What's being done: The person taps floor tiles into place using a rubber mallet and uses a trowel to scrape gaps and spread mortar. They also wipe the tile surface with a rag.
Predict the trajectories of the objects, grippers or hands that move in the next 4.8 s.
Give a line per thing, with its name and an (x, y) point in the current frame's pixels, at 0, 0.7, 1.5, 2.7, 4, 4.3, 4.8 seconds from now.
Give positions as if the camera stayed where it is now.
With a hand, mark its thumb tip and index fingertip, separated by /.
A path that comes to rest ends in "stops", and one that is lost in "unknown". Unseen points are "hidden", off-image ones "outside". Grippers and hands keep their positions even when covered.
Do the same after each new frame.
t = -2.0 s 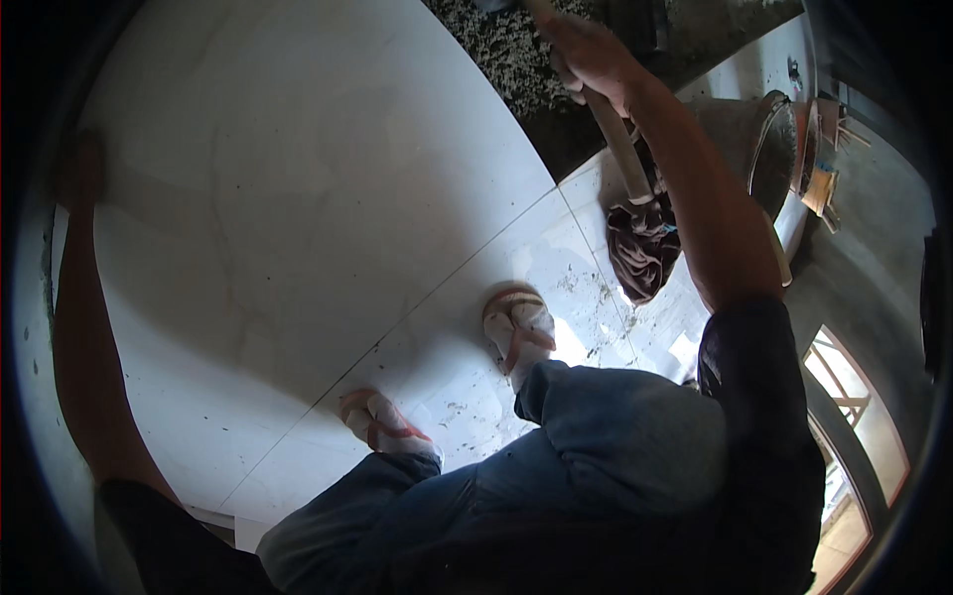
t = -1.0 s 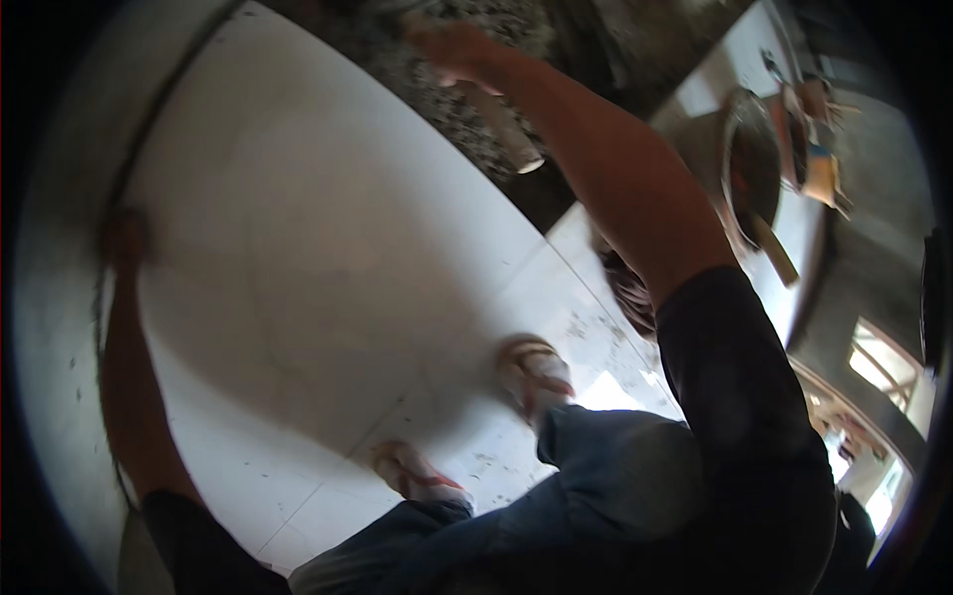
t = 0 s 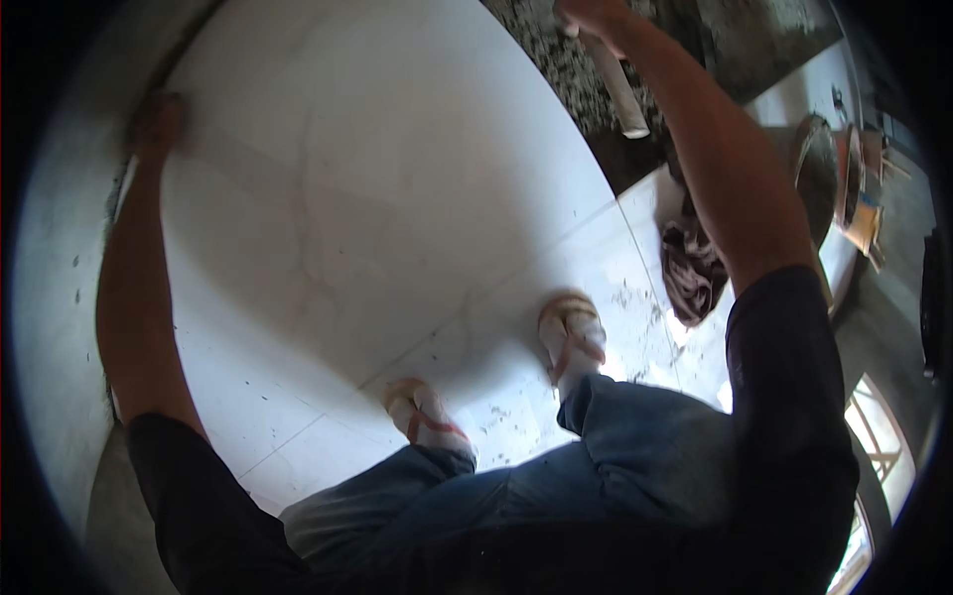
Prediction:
rubber mallet with wooden handle: (587, 30) (704, 134) (719, 150) (677, 176) hidden hidden (708, 57)
left hand: (174, 104)/(169, 107) (336, 186)/(281, 166) (669, 313)/(689, 272) (603, 223)/(609, 185) (395, 400)/(357, 411) (282, 384)/(252, 393) (411, 328)/(363, 299)
right hand: outside (692, 85)/(684, 98) (711, 154)/(698, 166) (669, 194)/(674, 196) (702, 262)/(711, 242) (751, 260)/(763, 240) (732, 123)/(723, 78)

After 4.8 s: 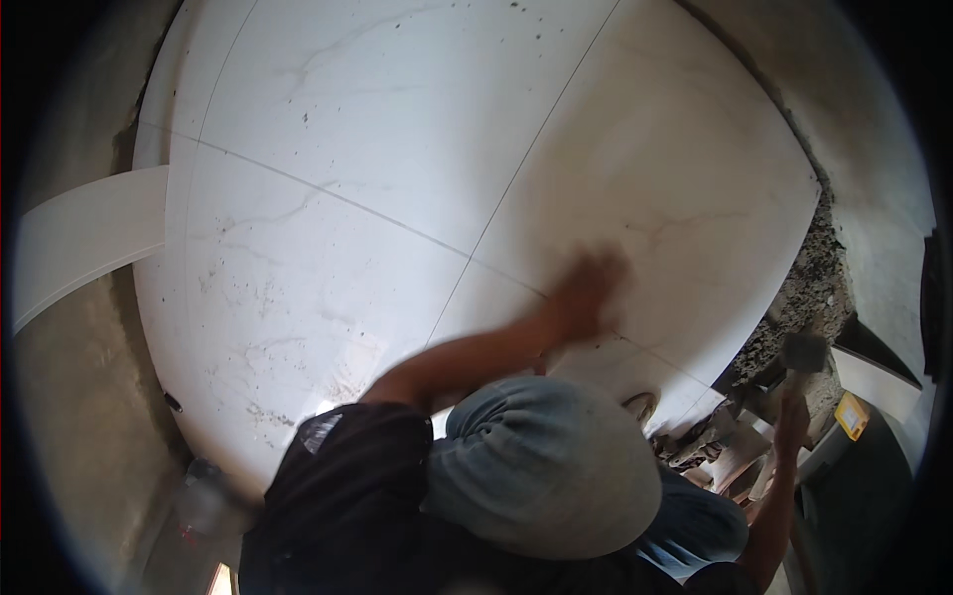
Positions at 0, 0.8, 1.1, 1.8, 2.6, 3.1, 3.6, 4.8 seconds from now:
rubber mallet with wooden handle: (797, 384) (749, 424) (786, 292) (727, 175) (753, 238) (724, 207) (701, 179) (702, 190)
right hand: (779, 408)/(791, 393) (740, 431)/(741, 445) (772, 308)/(774, 313) (719, 184)/(721, 198) (721, 237)/(713, 246) (708, 224)/(701, 240) (699, 205)/(695, 230) (700, 219)/(690, 235)

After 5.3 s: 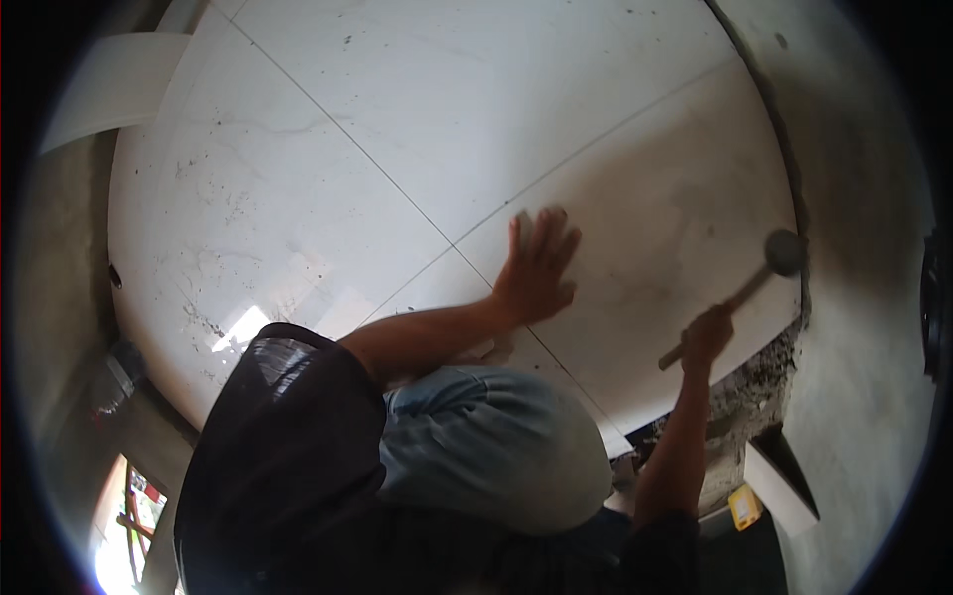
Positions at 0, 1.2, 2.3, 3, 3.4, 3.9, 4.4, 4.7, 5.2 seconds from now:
rubber mallet with wooden handle: (746, 290) (682, 337) (655, 366) (671, 324) (667, 306) (690, 438) (647, 452) (675, 444) (711, 418)
left hand: (570, 274)/(563, 219) (539, 289)/(517, 233) (486, 304)/(475, 253) (566, 155)/(572, 102) (481, 186)/(452, 142) (538, 232)/(543, 175) (449, 191)/(438, 149) (495, 244)/(495, 201) (581, 226)/(592, 177)
right hand: (729, 301)/(704, 317) (641, 361)/(630, 378) (627, 385)/(620, 398) (654, 353)/(638, 369) (646, 322)/(633, 330) (698, 433)/(678, 437) (656, 450)/(633, 460) (671, 449)/(651, 455) (695, 424)/(681, 431)

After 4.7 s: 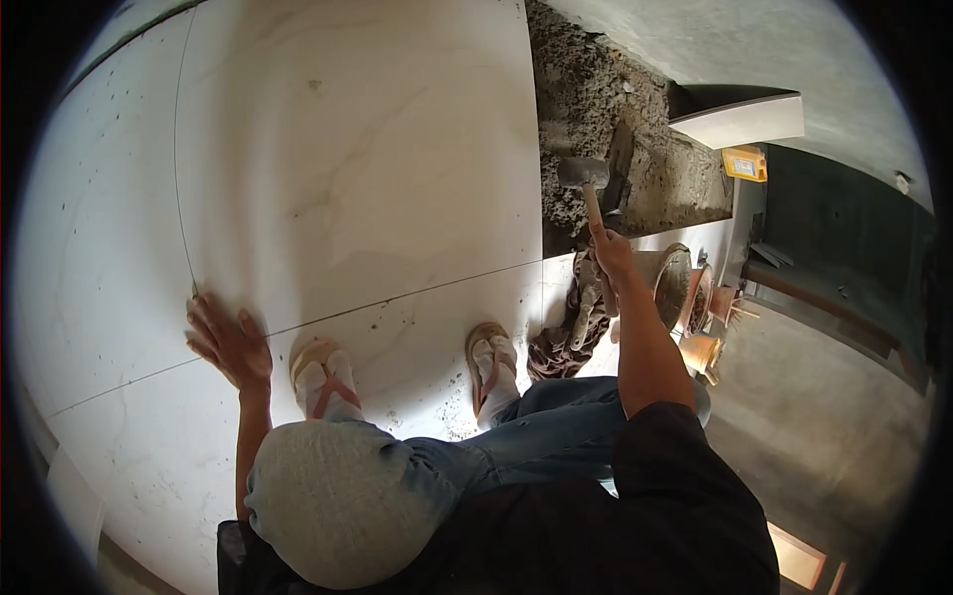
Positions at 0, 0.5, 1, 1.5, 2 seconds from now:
rubber mallet with wooden handle: (593, 208) (581, 152) (405, 81) (421, 55) (373, 95)
left hand: (240, 309)/(204, 293) (256, 220)/(217, 194) (268, 53)/(233, 32) unknown
right hand: (594, 216)/(590, 242) (574, 175)/(577, 194) (407, 99)/(416, 114) (408, 91)/(411, 111) (354, 150)/(372, 153)

